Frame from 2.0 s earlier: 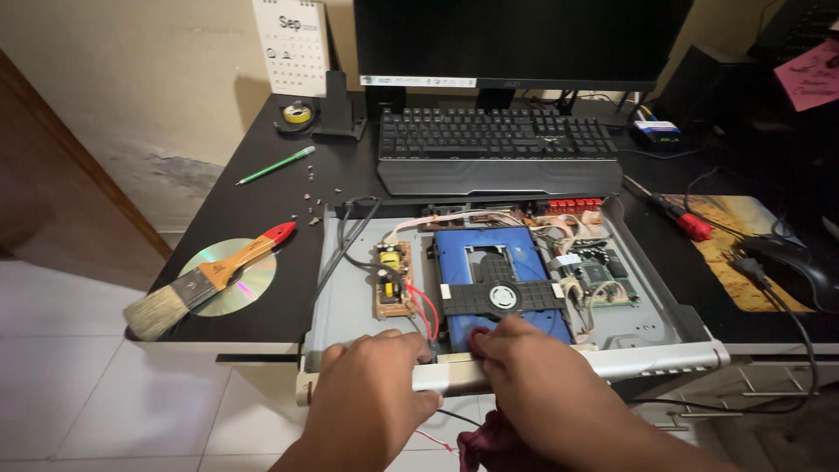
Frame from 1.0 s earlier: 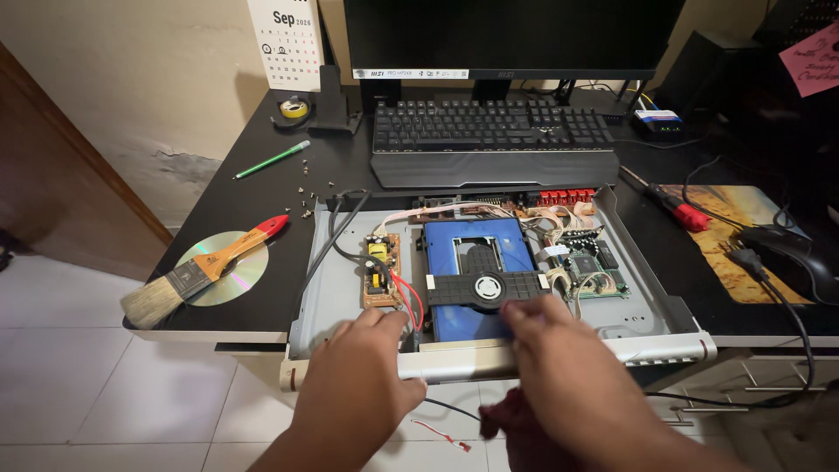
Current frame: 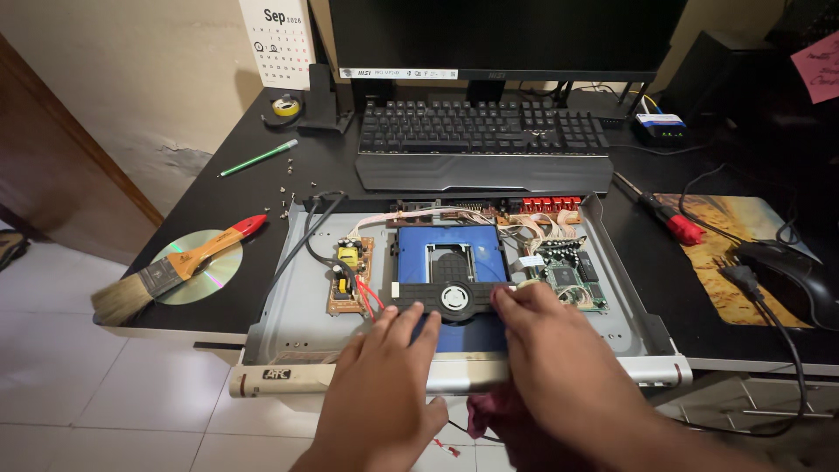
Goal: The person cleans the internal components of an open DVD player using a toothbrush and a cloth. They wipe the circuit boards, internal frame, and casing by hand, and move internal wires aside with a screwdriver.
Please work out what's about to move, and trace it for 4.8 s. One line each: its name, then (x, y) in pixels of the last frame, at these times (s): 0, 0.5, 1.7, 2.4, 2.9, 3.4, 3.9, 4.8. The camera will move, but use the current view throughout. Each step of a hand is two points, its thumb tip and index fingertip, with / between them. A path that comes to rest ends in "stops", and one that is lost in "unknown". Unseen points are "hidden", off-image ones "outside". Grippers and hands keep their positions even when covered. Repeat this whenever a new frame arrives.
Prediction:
maroon cloth: (511, 425) (548, 457) (531, 454) (535, 452) (531, 448) (546, 396) (540, 393) (546, 403)
open DVD player: (456, 291) (454, 300) (442, 303) (447, 302) (447, 303) (450, 300) stops
left hand: (441, 402)/(431, 312) (434, 415)/(424, 306) (436, 414)/(428, 312) (436, 413)/(430, 310) (439, 352)/(429, 314) (433, 308)/(432, 303) (436, 297)/(434, 300) (433, 297)/(433, 300)
right hand: (516, 335)/(494, 292) (521, 366)/(495, 315) (474, 324)/(449, 295) (498, 332)/(472, 317) (489, 343)/(459, 323) (474, 270)/(465, 263) (469, 300)/(469, 293) (461, 302)/(456, 290)

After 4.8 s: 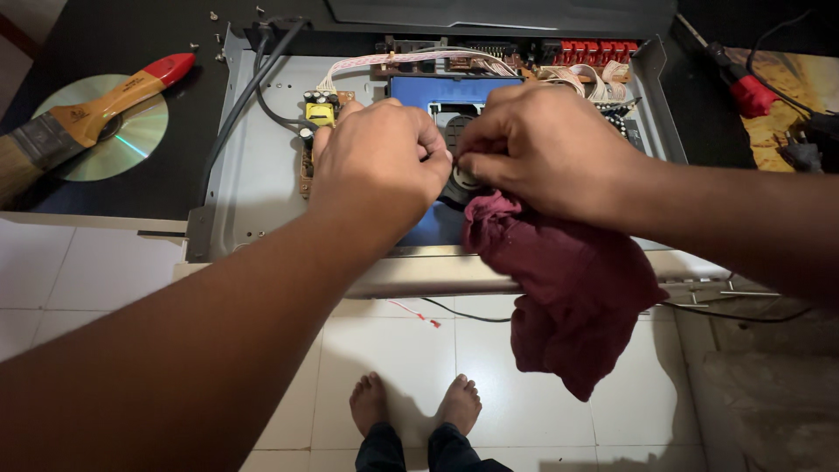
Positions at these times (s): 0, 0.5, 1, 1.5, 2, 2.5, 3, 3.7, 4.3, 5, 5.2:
maroon cloth: (566, 288) (564, 290) (561, 281) (559, 289) (552, 304) (563, 289) (561, 288) (559, 303) (570, 288) (576, 283) (576, 283)
right hand: (472, 168)/(466, 152) (462, 189)/(455, 168) (476, 157)/(478, 143) (490, 184)/(491, 171) (470, 194)/(466, 179) (496, 173)/(497, 161) (497, 175)/(500, 160) (496, 198)/(492, 183) (509, 165)/(511, 152) (494, 160)/(493, 145) (494, 161)/(491, 147)

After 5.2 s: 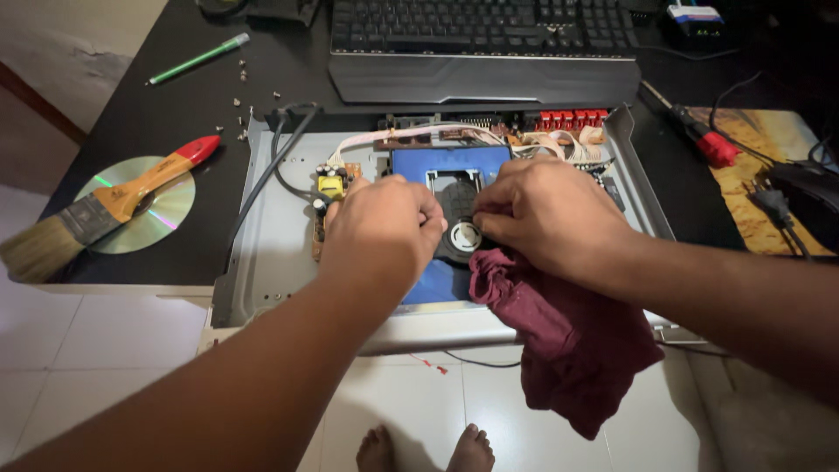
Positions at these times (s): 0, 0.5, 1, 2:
maroon cloth: (572, 334) (568, 327) (566, 333) (558, 349)
right hand: (485, 224)/(482, 210) (492, 223)/(485, 209) (491, 227)/(488, 212) (491, 243)/(489, 227)

